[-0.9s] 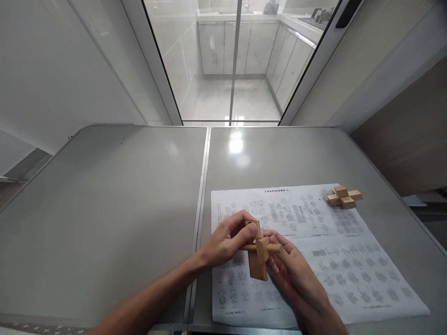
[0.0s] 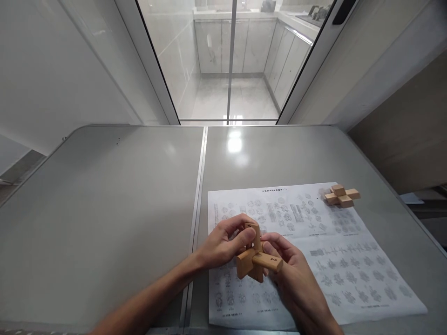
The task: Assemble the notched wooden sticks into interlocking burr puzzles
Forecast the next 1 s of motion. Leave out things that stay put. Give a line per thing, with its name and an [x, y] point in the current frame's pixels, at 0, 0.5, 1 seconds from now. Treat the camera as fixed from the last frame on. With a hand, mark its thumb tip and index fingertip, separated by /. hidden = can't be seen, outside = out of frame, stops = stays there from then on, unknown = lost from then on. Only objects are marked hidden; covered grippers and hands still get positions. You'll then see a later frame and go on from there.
wooden three-piece cross puzzle: [257, 257] [270, 224] [319, 197]
left hand: [259, 231]/[258, 239] [244, 215]/[256, 204] [247, 221]/[251, 219]
right hand: [262, 244]/[258, 244] [283, 227]/[277, 225] [332, 204]/[336, 208]

